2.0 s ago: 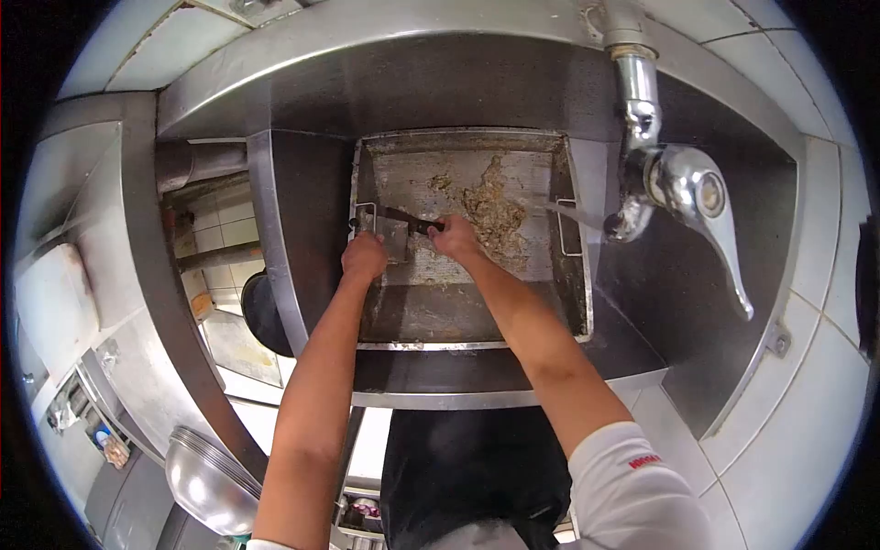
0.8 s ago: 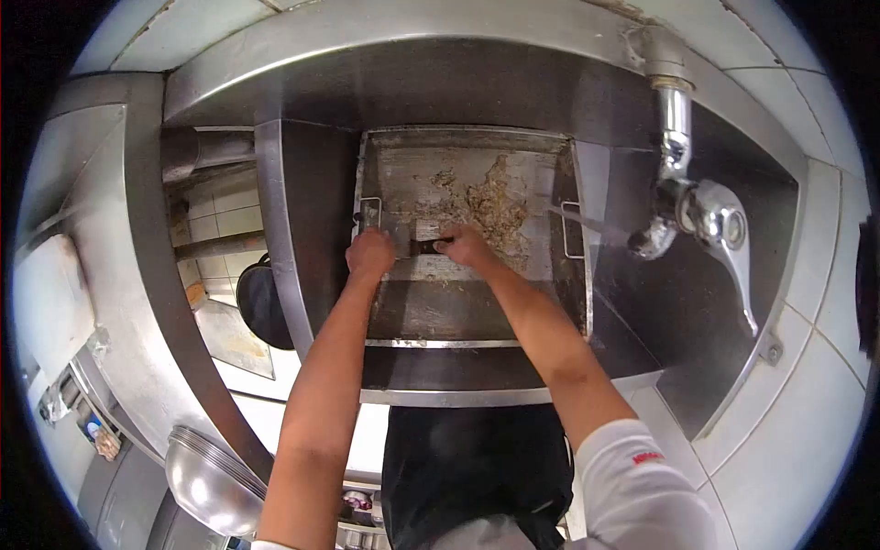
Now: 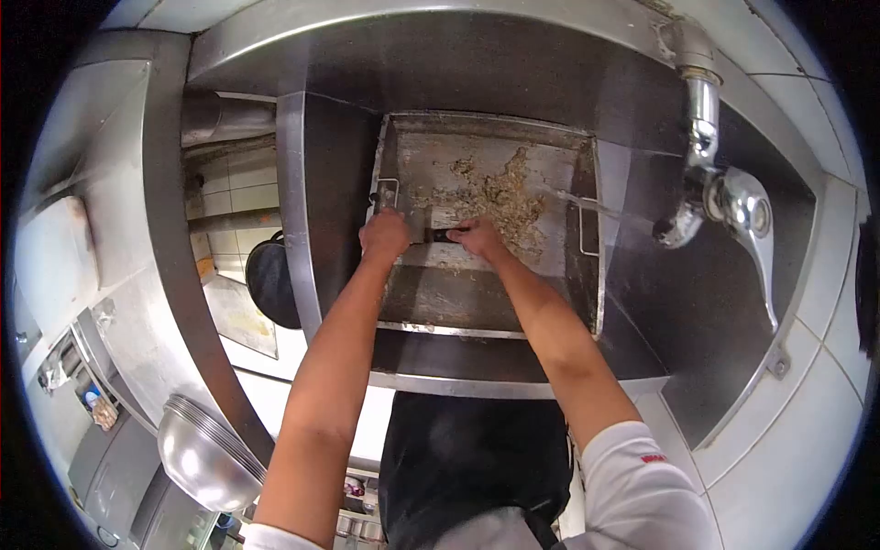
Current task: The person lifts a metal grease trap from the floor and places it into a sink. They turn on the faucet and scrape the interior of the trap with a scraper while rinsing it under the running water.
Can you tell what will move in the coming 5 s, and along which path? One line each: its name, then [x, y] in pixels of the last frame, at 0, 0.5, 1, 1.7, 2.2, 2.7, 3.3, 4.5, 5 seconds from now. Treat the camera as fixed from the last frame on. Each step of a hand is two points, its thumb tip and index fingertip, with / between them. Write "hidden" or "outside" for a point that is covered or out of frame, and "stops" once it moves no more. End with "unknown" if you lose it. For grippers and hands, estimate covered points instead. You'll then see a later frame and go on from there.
metal grease trap basket: [485, 223] [490, 221] [487, 221] [482, 221] [479, 218] [482, 224] [496, 223] [514, 246] [502, 264]
black-handled scraper: [433, 235] [493, 217] [431, 205] [460, 210] [453, 205] [562, 184] [634, 259] [633, 285] [526, 323]
left hand: [402, 218]/[389, 222] [404, 217]/[392, 220] [403, 215]/[390, 219] [400, 219]/[388, 220] [396, 224]/[390, 223] [558, 184]/[551, 187] [437, 216]/[427, 211] [425, 251]/[416, 237] [440, 306]/[434, 235]
right hand: [449, 235]/[458, 234] [494, 213]/[510, 205] [453, 197]/[460, 201] [475, 211]/[492, 210] [468, 201]/[486, 197] [552, 195]/[557, 202] [636, 281]/[623, 278] [632, 313]/[626, 301] [546, 361]/[546, 346]

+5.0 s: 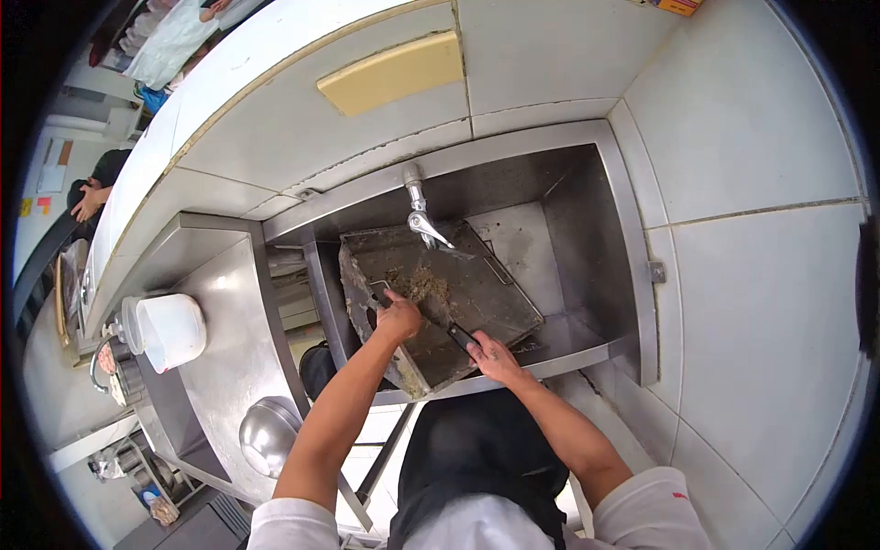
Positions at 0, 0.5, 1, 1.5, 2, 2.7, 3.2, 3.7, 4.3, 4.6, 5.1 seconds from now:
metal grease trap basket: [435, 302] [439, 306] [453, 291] [436, 289] [442, 272] [445, 254] [462, 257] [459, 260] [457, 263] [454, 266] [452, 269]
black-handled scraper: [451, 327] [471, 271] [475, 241] [479, 227] [482, 215] [501, 253] [492, 269] [479, 263] [490, 276] [478, 274] [480, 283]
left hand: [404, 331]/[394, 297] [401, 294]/[404, 294] [405, 281]/[404, 279] [403, 274]/[403, 277] [433, 277]/[427, 271] [406, 263]/[415, 256] [400, 277]/[411, 265] [403, 278]/[419, 272] [395, 281]/[406, 269] [410, 284]/[406, 286] [419, 297]/[418, 293]
right hand: [470, 346]/[474, 341] [481, 304]/[486, 298] [479, 272]/[485, 273] [482, 255]/[488, 257] [483, 239]/[492, 241] [518, 244]/[514, 239] [499, 261]/[496, 255] [489, 255]/[485, 251] [492, 259]/[489, 256] [481, 262]/[482, 262] [484, 266]/[483, 268]

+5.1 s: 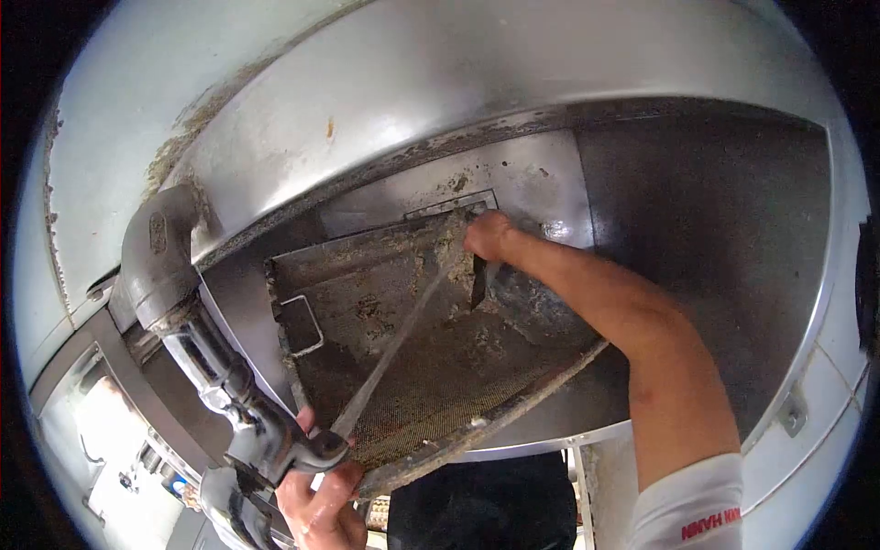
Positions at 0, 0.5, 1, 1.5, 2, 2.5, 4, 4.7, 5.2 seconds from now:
metal grease trap basket: [419, 344] [422, 345] [419, 347] [422, 351] [422, 351] [426, 351] [430, 362] [431, 379] [434, 365]
black-handled scraper: [478, 275] [480, 277] [491, 286] [481, 272] [486, 300] [489, 296] [475, 278] [490, 327] [485, 306]
left hand: [348, 483]/[344, 477] [350, 487]/[348, 482] [351, 488]/[348, 481] [348, 485]/[348, 480] [340, 479]/[344, 481] [344, 477]/[349, 480] [355, 481]/[350, 481] [296, 468]/[287, 447] [284, 457]/[304, 436]
right hand: [484, 248]/[483, 248] [483, 248]/[481, 241] [477, 273]/[485, 270] [483, 256]/[488, 255] [494, 295]/[495, 282] [492, 285]/[489, 280] [488, 258]/[490, 258] [512, 326]/[506, 305] [510, 295]/[497, 281]

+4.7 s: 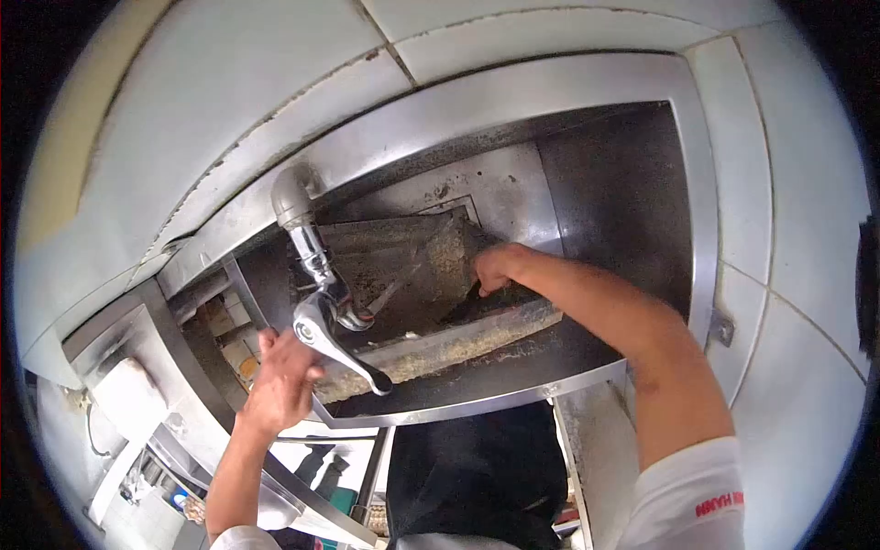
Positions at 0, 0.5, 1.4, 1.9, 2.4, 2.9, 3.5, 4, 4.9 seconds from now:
metal grease trap basket: [419, 300] [421, 293] [432, 287] [422, 301] [427, 299] [442, 298] stops
black-handled scraper: [469, 298] [465, 285] [460, 243] [462, 277] [456, 263] [456, 229] [452, 239] [452, 233] [455, 225]
left hand: [324, 367]/[318, 357] [314, 365]/[332, 344] [360, 360]/[349, 352] [356, 386]/[358, 381] [347, 350]/[346, 346] [370, 346]/[345, 358] [370, 335]/[349, 335] [369, 333]/[347, 336] [373, 365]/[349, 366]
right hand: [486, 296]/[481, 282] [484, 275]/[474, 265] [477, 232]/[474, 228] [483, 261]/[478, 253] [477, 255]/[471, 249] [481, 230]/[479, 224] [475, 235]/[468, 228] [472, 228]/[471, 222] [481, 223]/[476, 217]

